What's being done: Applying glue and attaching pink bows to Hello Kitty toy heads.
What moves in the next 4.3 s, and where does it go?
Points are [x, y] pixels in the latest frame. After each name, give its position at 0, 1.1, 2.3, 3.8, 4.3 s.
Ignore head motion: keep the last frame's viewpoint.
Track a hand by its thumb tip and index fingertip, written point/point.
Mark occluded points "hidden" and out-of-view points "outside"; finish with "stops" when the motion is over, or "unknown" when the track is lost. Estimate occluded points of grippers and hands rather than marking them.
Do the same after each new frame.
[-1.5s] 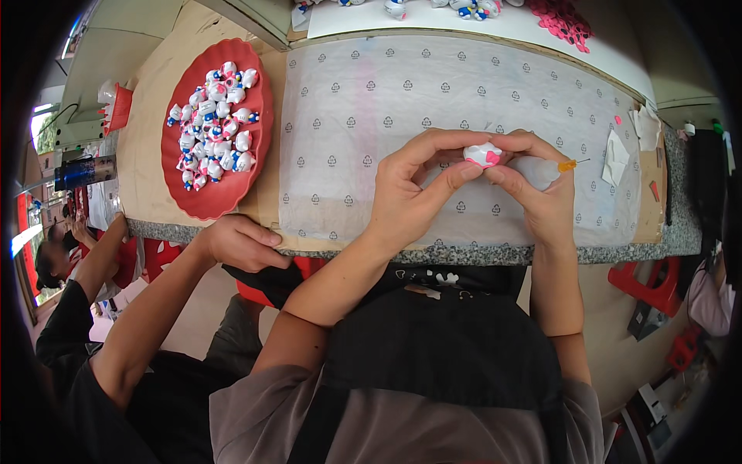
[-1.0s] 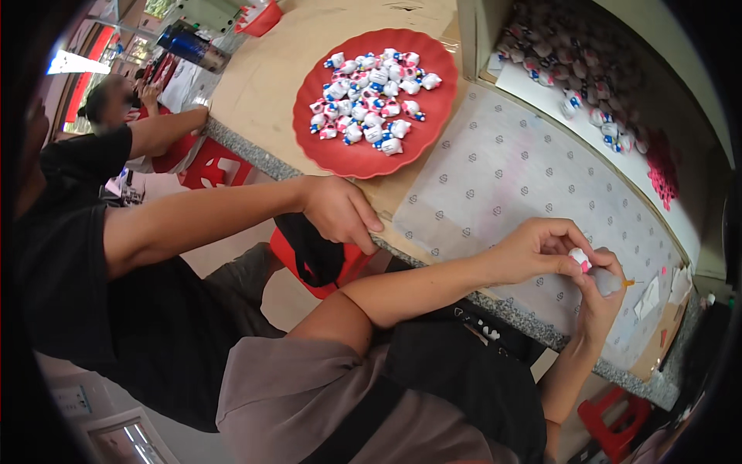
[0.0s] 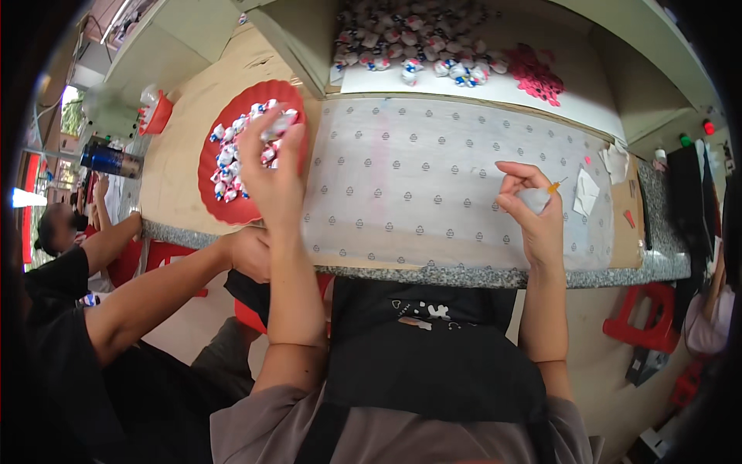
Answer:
glue bottle with orange needle tip: [534, 198] [558, 179] [513, 218] [523, 215] [534, 88]
white Hello Kitty figurine: [410, 72] [454, 168] [450, 172] [449, 174] [437, 164]
left hand: [307, 129]/[290, 109] [458, 181]/[454, 149] [455, 188]/[446, 156] [452, 189]/[450, 155] [439, 179]/[431, 147]
right hand: [495, 203]/[500, 167] [547, 190]/[566, 173] [483, 225]/[523, 206] [500, 220]/[539, 203] [530, 95]/[542, 88]

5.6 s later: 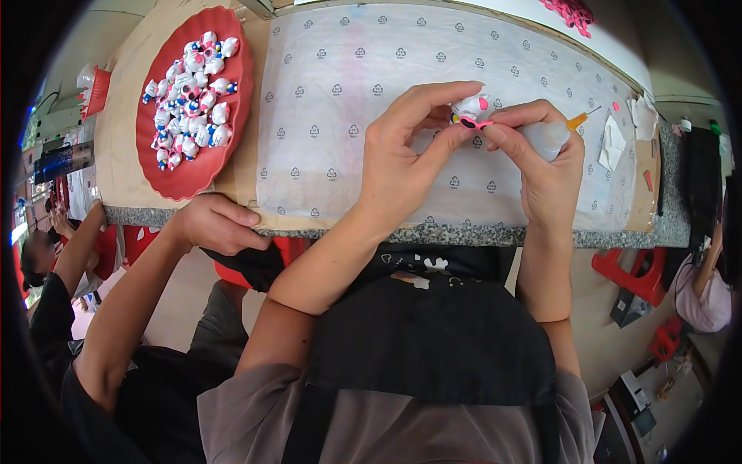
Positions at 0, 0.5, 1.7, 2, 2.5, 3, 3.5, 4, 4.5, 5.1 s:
glue bottle with orange needle tip: [546, 138] [540, 140] [550, 144] [546, 143] [543, 147] [579, 157] [577, 159] [578, 152] [592, 129] [554, 165]
white Hello Kitty figurine: [471, 109] [473, 113] [496, 129] [493, 133] [490, 133] hidden hidden hidden hidden hidden
white Hello Kitty figurine: hidden hidden hidden hidden hidden hidden hidden [502, 25] [452, 89] [453, 90]
left hand: [467, 130]/[471, 89] [471, 128]/[472, 92] [487, 145]/[490, 117] [491, 150]/[490, 130] [486, 144]/[496, 119] [272, 35]/[235, 6] outside [509, 46]/[500, 15] [455, 111]/[447, 64] [457, 113]/[448, 65]
right hand: [491, 128]/[498, 121] [488, 136]/[503, 109] [498, 145]/[502, 125] [498, 150]/[504, 126] [495, 148]/[506, 127] [537, 152]/[560, 99] [555, 149]/[581, 108] [571, 155]/[579, 115] [578, 142]/[601, 124] [507, 174]/[572, 153]

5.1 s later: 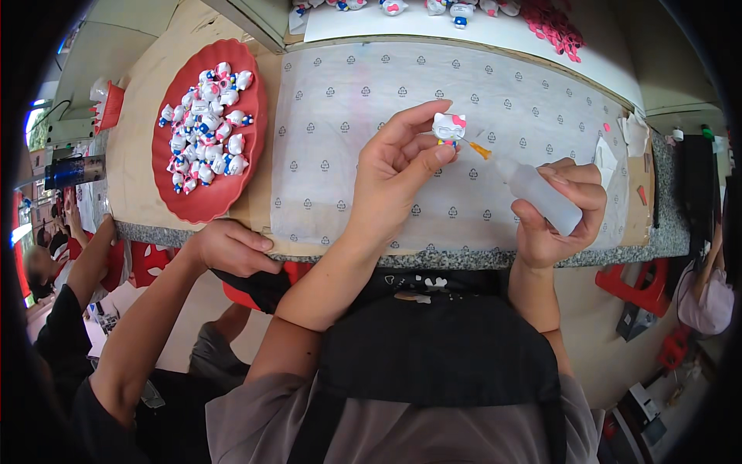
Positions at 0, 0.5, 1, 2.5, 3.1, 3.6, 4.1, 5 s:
glue bottle with orange needle tip: [539, 195] [531, 199] [533, 200] [533, 202] [589, 77] [546, 53] [569, 110] [560, 177]
white Hello Kitty figurine: [449, 129] [448, 133] [453, 135] [455, 138] [427, 125] [430, 121] [424, 117] [473, 128]
tiny pink toy sunglasses: hidden hidden hidden hidden hidden hidden [539, 84] [507, 162]
left hand: [452, 151]/[444, 105] [451, 156]/[444, 111] [453, 156]/[448, 112] [453, 159]/[450, 114] [427, 142]/[420, 101] [433, 139]/[422, 97] [431, 140]/[419, 100] [470, 150]/[467, 110]
right hand: [497, 206]/[555, 183] [491, 209]/[545, 186] [492, 206]/[549, 190] [491, 206]/[545, 191] [573, 79]/[573, 63] [544, 59]/[542, 39] [549, 99]/[549, 81] [516, 165]/[523, 167]

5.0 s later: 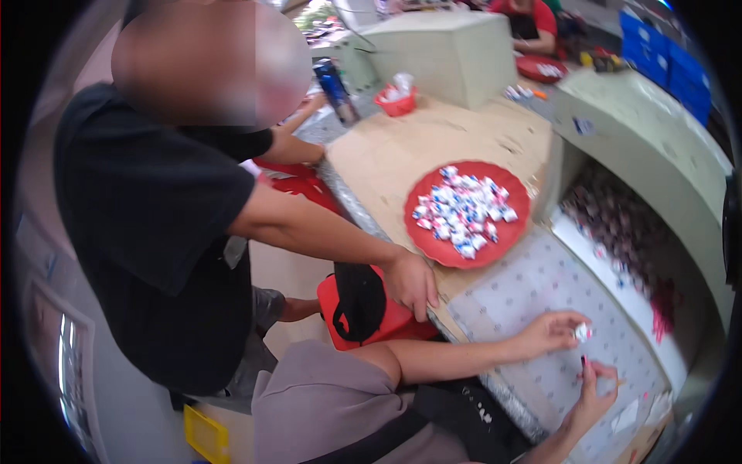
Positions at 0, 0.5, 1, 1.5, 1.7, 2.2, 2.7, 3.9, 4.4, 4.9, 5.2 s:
glue bottle with orange needle tip: [604, 385] [595, 371] [592, 371] [589, 371] [586, 373] [588, 375] [592, 372] [588, 367] [595, 378] [609, 386] [608, 384]
white Hello Kitty figurine: [582, 333] [577, 335] [576, 340] [575, 348] [575, 348] [573, 351] [577, 347] [570, 347] [579, 354] hidden hidden
tiny pink toy sunglasses: [584, 362] [573, 345] [573, 346] [570, 353] [571, 354] [571, 357] [573, 351] hidden hidden hidden hidden
left hand: [573, 343]/[587, 322] [566, 345]/[583, 324] [568, 347]/[581, 332] [565, 353]/[580, 339] [565, 352]/[580, 340] [567, 352]/[579, 343] [566, 351]/[581, 337] [563, 354]/[576, 341] [570, 350]/[579, 339] [618, 271]/[623, 259] [611, 251]/[611, 250]
right hand: [587, 366]/[590, 370] [577, 353]/[582, 353] [575, 352]/[583, 351] [567, 358]/[581, 345] [566, 358]/[581, 345] [567, 359]/[580, 348] [572, 357]/[582, 345] [564, 360]/[575, 349] [577, 367]/[588, 351] [604, 371]/[630, 354] [609, 368]/[629, 351]

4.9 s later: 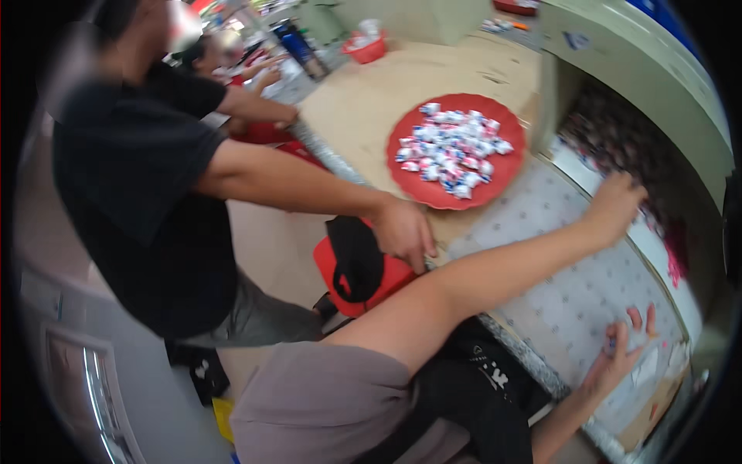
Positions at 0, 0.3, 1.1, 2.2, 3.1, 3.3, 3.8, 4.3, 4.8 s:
glue bottle with orange needle tip: [627, 340] [626, 337] [622, 332] [625, 340] [622, 341] [621, 342] [619, 341] [625, 342] [679, 275]
white Hello Kitty figurine: hidden hidden [602, 279] [601, 279] [601, 281] [601, 282] [598, 286] [597, 279] [594, 262]
left hand: [627, 211]/[633, 198] [617, 190]/[616, 188] [601, 295]/[612, 281] [593, 294]/[606, 263] unknown
right hand: [622, 324]/[647, 304] [626, 320]/[645, 301] [621, 336]/[636, 312] [604, 334]/[637, 339] [601, 336]/[634, 338] [599, 336]/[632, 338] [598, 335]/[631, 337] [609, 337]/[639, 339] [674, 273]/[681, 267]

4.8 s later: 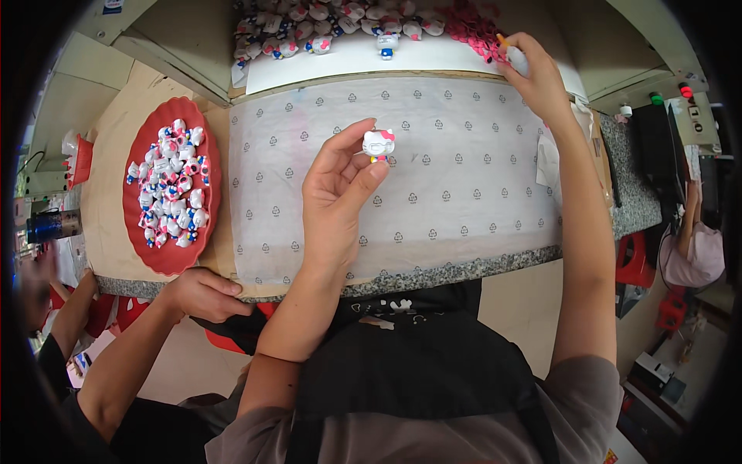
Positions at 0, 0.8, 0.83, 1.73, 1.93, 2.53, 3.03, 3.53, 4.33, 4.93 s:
glue bottle with orange needle tip: [516, 59] [484, 175] [483, 176] [466, 183] [469, 184] [473, 183] [477, 182] [483, 189] [491, 168] [509, 156]
white Hello Kitty figurine: [378, 145] [403, 154] [404, 156] [416, 173] [422, 178] [423, 175] [426, 168] [434, 184] hidden hidden
white Hello Kitty figurine: [387, 45] [387, 45] [387, 45] [387, 45] [387, 45] [387, 45] [387, 45] [387, 45] [387, 45] [391, 144]
left hand: [386, 167]/[370, 122] [403, 179]/[398, 137] [403, 180]/[399, 139] [410, 189]/[408, 158] [417, 195]/[417, 162] [416, 188]/[419, 159] [417, 184]/[416, 155] [427, 195]/[428, 177] [360, 66]/[338, 36] [391, 160]/[383, 119]
right hand: [506, 62]/[512, 50] [437, 179]/[442, 168] [434, 179]/[440, 169] [416, 197]/[421, 156] [421, 198]/[426, 163] [425, 194]/[427, 166] [429, 185]/[428, 157] [438, 194]/[445, 172] [473, 176]/[496, 137] [499, 170]/[512, 138]

